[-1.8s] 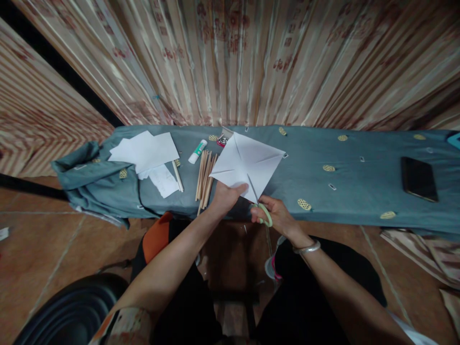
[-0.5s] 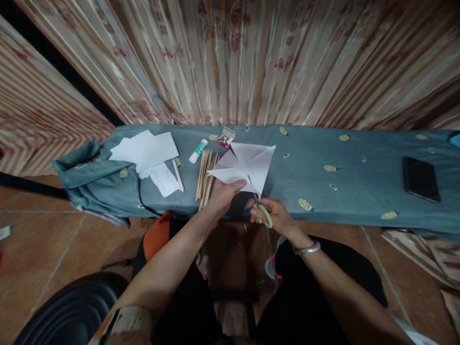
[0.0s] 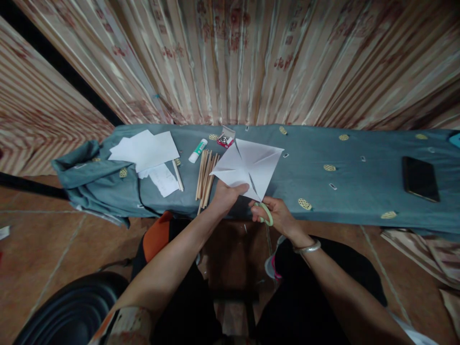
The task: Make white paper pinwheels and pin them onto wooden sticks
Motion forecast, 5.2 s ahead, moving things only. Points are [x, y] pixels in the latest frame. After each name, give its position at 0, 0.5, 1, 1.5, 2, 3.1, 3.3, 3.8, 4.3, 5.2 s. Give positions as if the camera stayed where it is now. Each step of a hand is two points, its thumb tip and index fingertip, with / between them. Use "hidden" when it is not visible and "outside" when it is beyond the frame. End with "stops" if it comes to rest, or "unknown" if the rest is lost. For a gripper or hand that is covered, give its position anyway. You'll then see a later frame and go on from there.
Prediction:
white paper square with diagonal cuts: [247, 168] [246, 166] [242, 164] [257, 172] [260, 176] stops
green-handled scissors: [260, 204] [259, 204] [260, 207] [311, 184] [308, 169] stops
green and white glue stick: [199, 149] [199, 149] [199, 149] [199, 149] [199, 149] [199, 149] [199, 149] [197, 151] [250, 172] [285, 167]
white glue stick cap: [193, 158] [193, 158] [193, 158] [193, 158] [193, 158] [193, 158] [192, 158] [190, 159] [236, 178] [228, 168]
left hand: [250, 185]/[243, 178] [250, 185]/[242, 177] [248, 180]/[240, 169] [257, 183]/[252, 176] [245, 180]/[236, 157] [252, 186]/[258, 178] [210, 159]/[209, 145] [193, 158]/[192, 153] [245, 177]/[248, 175] [226, 173]/[233, 162]
right hand: [249, 210]/[250, 209] [248, 210]/[251, 211] [248, 215]/[250, 210] [309, 189]/[315, 183] [310, 173]/[318, 172] [264, 177]/[260, 179] [263, 177]/[260, 179] [263, 175]/[261, 179] [251, 176]/[249, 169] [283, 163]/[280, 168]

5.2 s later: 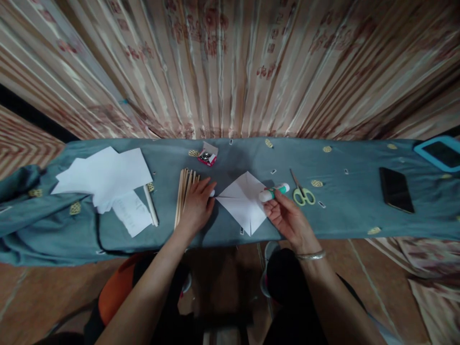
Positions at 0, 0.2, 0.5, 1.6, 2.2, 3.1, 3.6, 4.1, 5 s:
green and white glue stick: [275, 193] [280, 191] [272, 192] [261, 191] [258, 193] [263, 195] [263, 192] [259, 191] [278, 187]
white glue stick cap: [212, 193] [207, 192] [200, 191] stops
left hand: [211, 197]/[217, 184] [211, 199]/[220, 184] [245, 219]/[250, 207] [252, 233]/[253, 209] stops
right hand: [274, 191]/[270, 194] [273, 190]/[273, 194] [259, 197]/[263, 193] [251, 197]/[255, 193] [248, 200]/[252, 195] [253, 202]/[257, 198] [253, 199]/[257, 195] [249, 197]/[253, 192] [270, 190]/[269, 190]

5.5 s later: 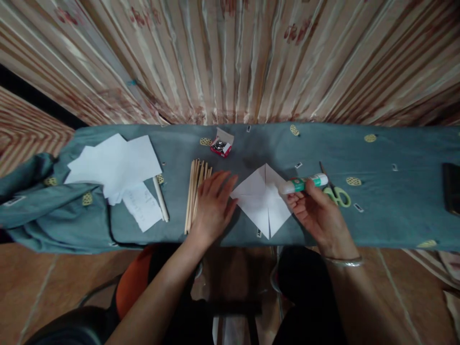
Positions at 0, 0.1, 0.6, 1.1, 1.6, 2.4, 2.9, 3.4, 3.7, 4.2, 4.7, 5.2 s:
green and white glue stick: [304, 185] [300, 185] [296, 187] [277, 194] [272, 196] [239, 198] [155, 174] [148, 179] stops
white glue stick cap: [213, 186] [213, 186] [234, 196] [245, 200] [250, 201] [221, 208] [150, 192] [145, 195] stops
left hand: [236, 198]/[237, 178] [219, 190]/[216, 171] [232, 198]/[240, 182] [246, 206]/[250, 194] [249, 207]/[253, 196] [225, 210]/[226, 199] [154, 189]/[149, 184] [148, 192]/[140, 187] [184, 196]/[181, 184] [257, 228]/[263, 217] [262, 222]/[265, 217] [262, 232]/[271, 222]
right hand: [306, 179]/[300, 181] [301, 183]/[296, 182] [296, 187]/[299, 186] [273, 198]/[276, 192] [267, 201]/[271, 195] [235, 205]/[238, 196] [238, 202]/[239, 197] [253, 205]/[251, 199] [287, 195]/[284, 192] [286, 220]/[272, 208] [274, 228]/[272, 215] [273, 220]/[271, 222]

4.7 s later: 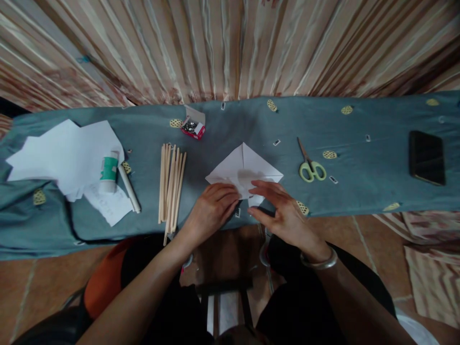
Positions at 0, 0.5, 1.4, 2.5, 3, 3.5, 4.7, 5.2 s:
white paper square with diagonal cuts: [244, 177] [241, 184] [241, 184] [240, 183] [240, 183] [242, 185] [236, 181] [232, 178]
left hand: [238, 203]/[240, 199] [238, 214]/[246, 203] [237, 209]/[246, 202] [240, 210]/[245, 203] [242, 212]/[246, 205] [242, 209]/[245, 206] [229, 203]/[237, 199] [231, 204]/[238, 201]
right hand: [251, 209]/[248, 195] [249, 201]/[248, 203] [250, 197]/[247, 197] [250, 204]/[233, 189] [246, 206]/[231, 192] [268, 182]/[259, 167] [261, 190]/[256, 185] [235, 179]/[231, 181]

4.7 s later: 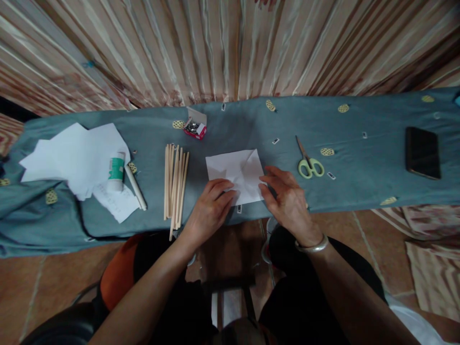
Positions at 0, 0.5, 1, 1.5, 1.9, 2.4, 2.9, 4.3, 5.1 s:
left hand: [232, 199]/[239, 195] [233, 200]/[240, 197] [222, 186]/[226, 182] [222, 186]/[228, 183] [223, 186]/[228, 182] [225, 185]/[229, 182] [225, 187]/[229, 184] [235, 202]/[240, 197] [226, 203]/[235, 200]
right hand: [262, 186]/[257, 182] [237, 176]/[233, 178] [236, 177]/[233, 179] [247, 179]/[243, 179] [245, 180]/[239, 179] [245, 181]/[237, 178] [241, 186]/[229, 181] [258, 185]/[248, 175] [254, 192]/[249, 187]

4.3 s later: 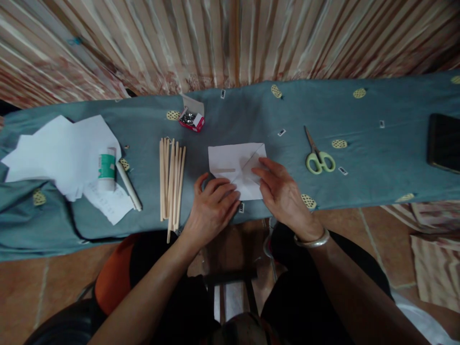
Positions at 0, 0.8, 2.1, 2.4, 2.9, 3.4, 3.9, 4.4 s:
left hand: [236, 201]/[242, 196] [226, 203]/[236, 199] [230, 205]/[236, 195] [236, 209]/[243, 199] [240, 212]/[243, 202] stops
right hand: [262, 183]/[250, 172] [257, 191]/[252, 186] [244, 185]/[246, 186] [244, 185]/[245, 187] [243, 183]/[245, 187] [244, 184]/[241, 183] [245, 191]/[231, 182] [245, 192]/[226, 180]

